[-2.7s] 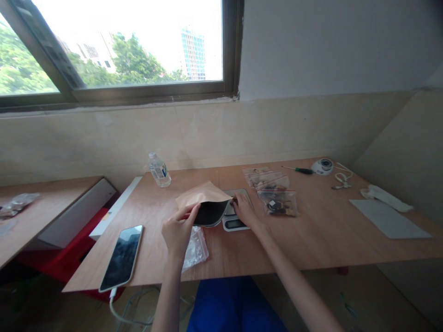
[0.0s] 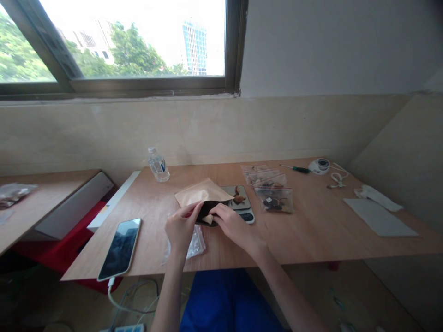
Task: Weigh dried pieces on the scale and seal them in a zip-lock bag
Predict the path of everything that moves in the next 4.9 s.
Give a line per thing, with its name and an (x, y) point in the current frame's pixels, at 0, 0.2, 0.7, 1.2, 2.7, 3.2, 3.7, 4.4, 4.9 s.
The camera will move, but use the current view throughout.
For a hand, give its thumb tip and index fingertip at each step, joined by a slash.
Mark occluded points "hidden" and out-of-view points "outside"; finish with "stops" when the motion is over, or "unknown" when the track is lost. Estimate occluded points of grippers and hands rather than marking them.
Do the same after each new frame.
tan dried slice: (209, 219) (229, 215) (232, 203) (248, 202) hidden hidden hidden hidden hidden
left hand: (199, 205)/(200, 203) (198, 203)/(198, 202) (193, 203)/(193, 202) (194, 203)/(194, 202) (199, 212)/(198, 209) (198, 209)/(198, 207) (186, 203)/(184, 203) (188, 205)/(188, 204) (192, 214)/(192, 211)
right hand: (214, 216)/(206, 217) (233, 213)/(228, 212) (237, 202)/(233, 200) (245, 203)/(246, 196) (191, 208)/(187, 202) (204, 219)/(195, 215) (229, 209)/(230, 205) (213, 222)/(201, 221) unknown

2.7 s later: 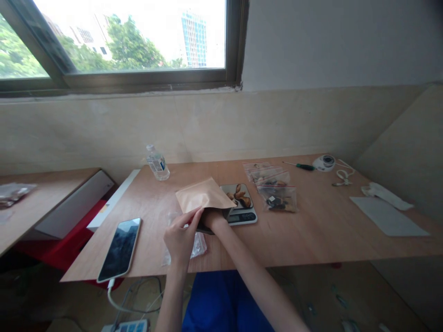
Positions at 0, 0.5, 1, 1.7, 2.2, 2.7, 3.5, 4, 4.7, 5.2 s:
left hand: (200, 212)/(199, 209) (199, 209)/(199, 206) (186, 203)/(184, 203) (188, 205)/(188, 203) (192, 214)/(193, 211) (193, 212)/(192, 209) (180, 205)/(180, 202) (182, 202)/(180, 200) (188, 208)/(188, 206) (191, 211)/(191, 207)
right hand: (192, 207)/(188, 201) (205, 219)/(196, 215) (231, 209)/(232, 204) (214, 223)/(202, 222) unknown

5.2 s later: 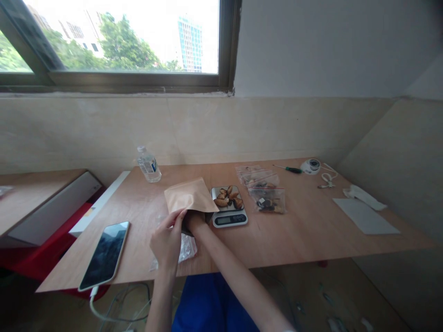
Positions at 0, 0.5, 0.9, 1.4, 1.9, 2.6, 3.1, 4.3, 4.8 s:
kraft paper pouch with red label: (190, 198) (190, 198) (187, 198) (187, 198) (185, 193) (183, 190) (183, 177) stops
clear zip-lock bag: (186, 247) (186, 247) (186, 247) (186, 247) (186, 247) (186, 247) (186, 247) (199, 216) (201, 208)
brown dried slice: hidden hidden (206, 213) (219, 202) stops
left hand: (182, 213)/(182, 210) (181, 212)/(180, 209) (172, 207)/(171, 205) (171, 204)/(170, 203) (170, 191)/(169, 187) (171, 188)/(159, 180) (169, 180)/(157, 174) (201, 231)/(200, 229) (189, 209)/(189, 212)
right hand: (180, 215)/(178, 202) (185, 214)/(182, 211) (210, 220)/(209, 220) (229, 207)/(229, 206) (229, 212)/(226, 206) (227, 216)/(226, 214) (228, 206)/(224, 203) (205, 229)/(203, 227) (230, 208)/(228, 201)

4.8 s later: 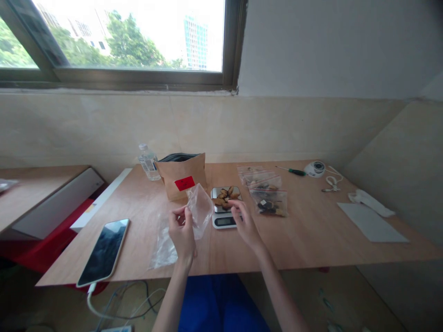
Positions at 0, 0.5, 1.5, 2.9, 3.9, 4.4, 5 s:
bunch of brown dried pieces: (226, 197) (225, 197) (221, 198) (202, 214) hidden hidden (206, 211)
left hand: (189, 209)/(188, 212) (195, 205)/(194, 208) (201, 206)/(202, 209) (191, 207)/(189, 212) unknown
right hand: (230, 209)/(228, 201) (232, 202)/(232, 194) (217, 198)/(215, 196) (213, 202)/(217, 195) (220, 183)/(214, 186) (231, 192)/(229, 190) (217, 212)/(216, 199)

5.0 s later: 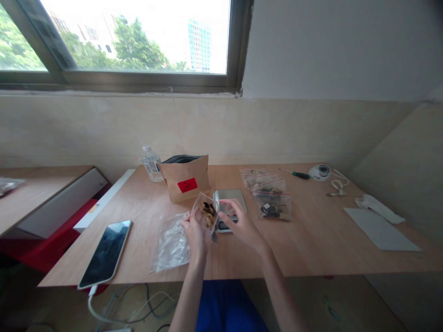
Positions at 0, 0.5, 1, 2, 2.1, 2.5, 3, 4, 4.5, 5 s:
clear zip-lock bag: (207, 215) (214, 217) (222, 228) (232, 228) stops
bunch of brown dried pieces: (208, 215) (216, 223) (222, 231) (234, 231) (234, 232) (236, 232) (236, 232) (235, 233) stops
left hand: (195, 210)/(198, 209) (198, 214)/(199, 212) (209, 219)/(206, 216) (211, 219)/(213, 217) (212, 220)/(213, 217) (212, 220)/(213, 220) (213, 220)/(213, 220) (212, 220)/(212, 220) (215, 222)/(215, 220) (216, 222)/(215, 221)
right hand: (220, 216)/(219, 203) (224, 222)/(218, 210) (238, 221)/(227, 218) (256, 217)/(249, 215) (257, 218)/(250, 214) (257, 218)/(255, 217) (257, 218)/(255, 216) (256, 219)/(254, 218) stops

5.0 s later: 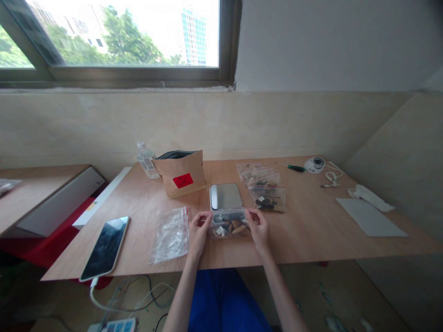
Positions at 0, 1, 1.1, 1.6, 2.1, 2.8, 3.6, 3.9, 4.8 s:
clear zip-lock bag: (228, 224) (229, 226) (229, 226) (230, 227) (229, 228) (229, 229) (227, 230) stops
bunch of brown dried pieces: (229, 228) (230, 229) (230, 229) (231, 229) (230, 229) (230, 230) (228, 233) (227, 235) (226, 238)
left hand: (211, 216)/(211, 215) (215, 217)/(214, 215) (215, 217)/(214, 216) (216, 218)/(215, 218) (218, 219)/(218, 218) (218, 219)/(217, 219) (220, 220)/(219, 221) (222, 222)/(222, 220) (224, 224)/(224, 223)
right hand: (248, 212)/(246, 212) (244, 213)/(242, 212) (244, 213)/(243, 213) (246, 215)/(245, 215) (242, 217)/(241, 214) (242, 217)/(241, 217) (236, 219)/(235, 221) (232, 222)/(230, 221) (229, 223)/(226, 223)

